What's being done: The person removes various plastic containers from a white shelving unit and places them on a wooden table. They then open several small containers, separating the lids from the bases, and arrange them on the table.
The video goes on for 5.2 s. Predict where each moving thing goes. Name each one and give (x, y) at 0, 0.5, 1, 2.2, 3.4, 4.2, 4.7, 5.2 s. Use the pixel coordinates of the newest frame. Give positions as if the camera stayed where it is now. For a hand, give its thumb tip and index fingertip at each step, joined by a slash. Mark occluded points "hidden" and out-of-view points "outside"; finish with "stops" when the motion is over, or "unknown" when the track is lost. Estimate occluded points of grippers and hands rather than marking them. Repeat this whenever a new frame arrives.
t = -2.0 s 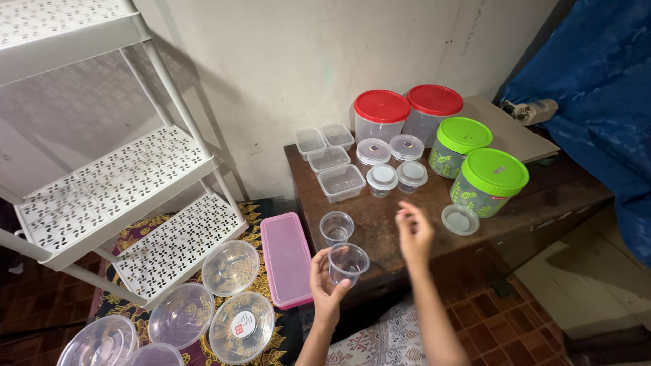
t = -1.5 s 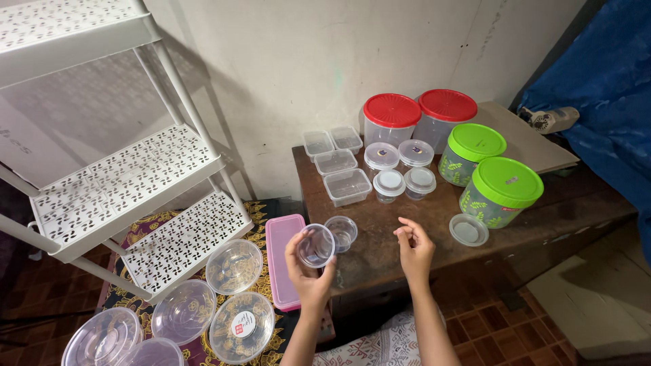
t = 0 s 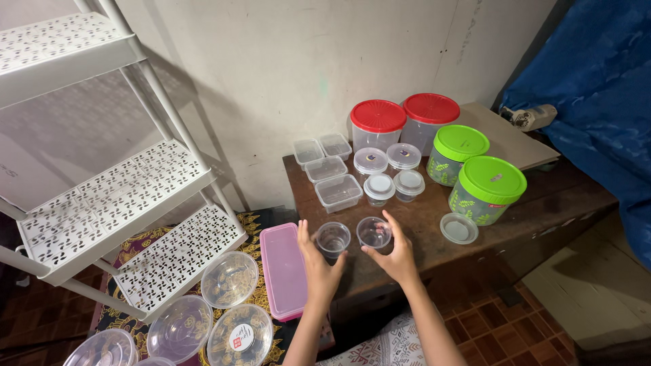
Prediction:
small clear plastic cup: (377, 197) (377, 197) (377, 197) (350, 259) (352, 301) (328, 282) (336, 280) (333, 278)
small round translucent lid: (378, 185) (378, 185) (378, 185) (368, 254) (370, 298) (407, 276) (468, 246) (457, 226)
left hand: (345, 253)/(302, 222) (348, 260)/(315, 222) (344, 260)/(310, 222) (343, 275)/(308, 242) (359, 309)/(354, 279) (317, 284)/(311, 260) (333, 290)/(308, 261) (320, 278)/(319, 256)
right hand: (364, 248)/(385, 211) (362, 248)/(395, 207) (388, 212)/(396, 194) (369, 275)/(383, 260) (368, 305)/(366, 274) (414, 265)/(408, 255) (477, 249)/(483, 238) (467, 218)/(478, 212)

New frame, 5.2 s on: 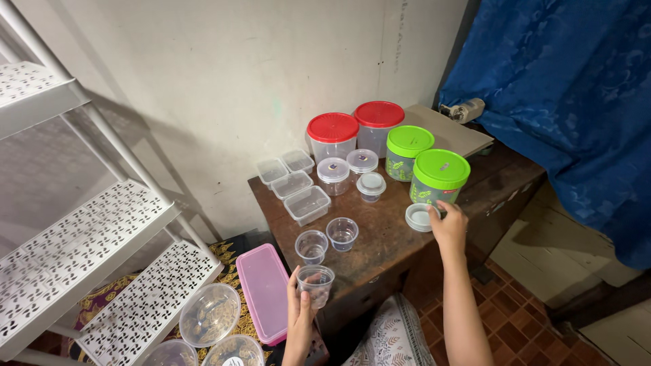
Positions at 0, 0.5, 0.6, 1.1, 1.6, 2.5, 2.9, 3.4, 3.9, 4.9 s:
small clear plastic cup: (315, 286) (325, 292) (332, 293) (381, 222) (372, 224) stops
small clear plastic cup: (370, 195) (370, 195) (370, 195) (370, 195) (370, 195) (367, 197) (355, 180) (316, 259) (299, 284) (316, 292)
small round translucent lid: (371, 183) (371, 183) (371, 183) (371, 183) (371, 183) (367, 185) (370, 172) (334, 251) (317, 276) (421, 226)
left hand: (303, 289)/(299, 268) (313, 299)/(312, 274) (317, 301)/(317, 275) (306, 299)/(311, 273) (303, 297)/(311, 273) (309, 293)/(314, 272) (310, 292)/(315, 271) (308, 294)/(309, 273) (311, 283)/(298, 268) (316, 299)/(306, 279)
right hand: (430, 207)/(439, 200) (344, 313)/(345, 267) (330, 323)/(338, 269) (370, 232)/(399, 200) (363, 239)/(390, 203) (368, 201)/(371, 186) (365, 192)/(379, 180) (335, 270)/(347, 255) (314, 299)/(318, 253) (426, 232)/(433, 213)

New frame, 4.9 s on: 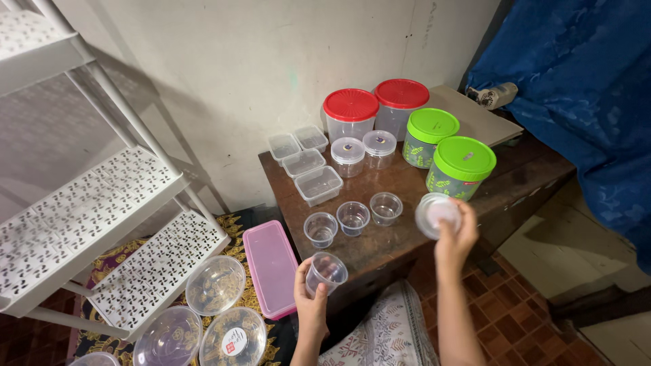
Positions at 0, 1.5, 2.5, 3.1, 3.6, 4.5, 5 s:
small clear plastic cup: (386, 208) (386, 208) (385, 206) (394, 202) (375, 231) (376, 222) (376, 222)
small clear plastic cup: (324, 274) (325, 275) (297, 243) (316, 236) (341, 240) (344, 234) (346, 236)
left hand: (323, 281)/(314, 260) (321, 282)/(317, 258) (312, 250)/(284, 229) (328, 247)/(298, 223) (349, 259)/(330, 230) (354, 258)/(321, 223) (356, 261)/(315, 215)
right hand: (443, 221)/(453, 202) (455, 203)/(469, 193) (373, 227)/(406, 196) (383, 214)/(415, 184) (366, 249)/(387, 211) (385, 245)/(411, 205) (414, 202)/(444, 182)

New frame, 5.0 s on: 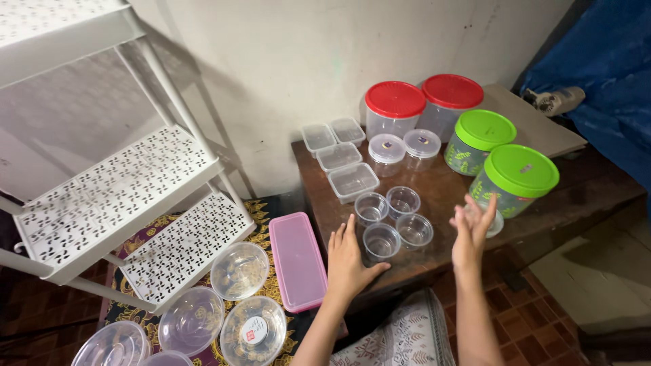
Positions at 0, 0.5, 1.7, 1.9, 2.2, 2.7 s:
clear round jar with lid: (387, 155) (381, 155) (407, 300) (406, 307) (399, 317) (396, 312)
left hand: (387, 268)/(349, 216) (386, 268)/(342, 214) (359, 270)/(341, 221) (341, 312)/(343, 252) (418, 358)/(380, 280) (387, 319)/(377, 266)
right hand: (457, 213)/(492, 194) (377, 165)/(373, 131) (450, 312)/(426, 265) (442, 316)/(423, 267) (434, 317)/(409, 275) (412, 333)/(417, 281)

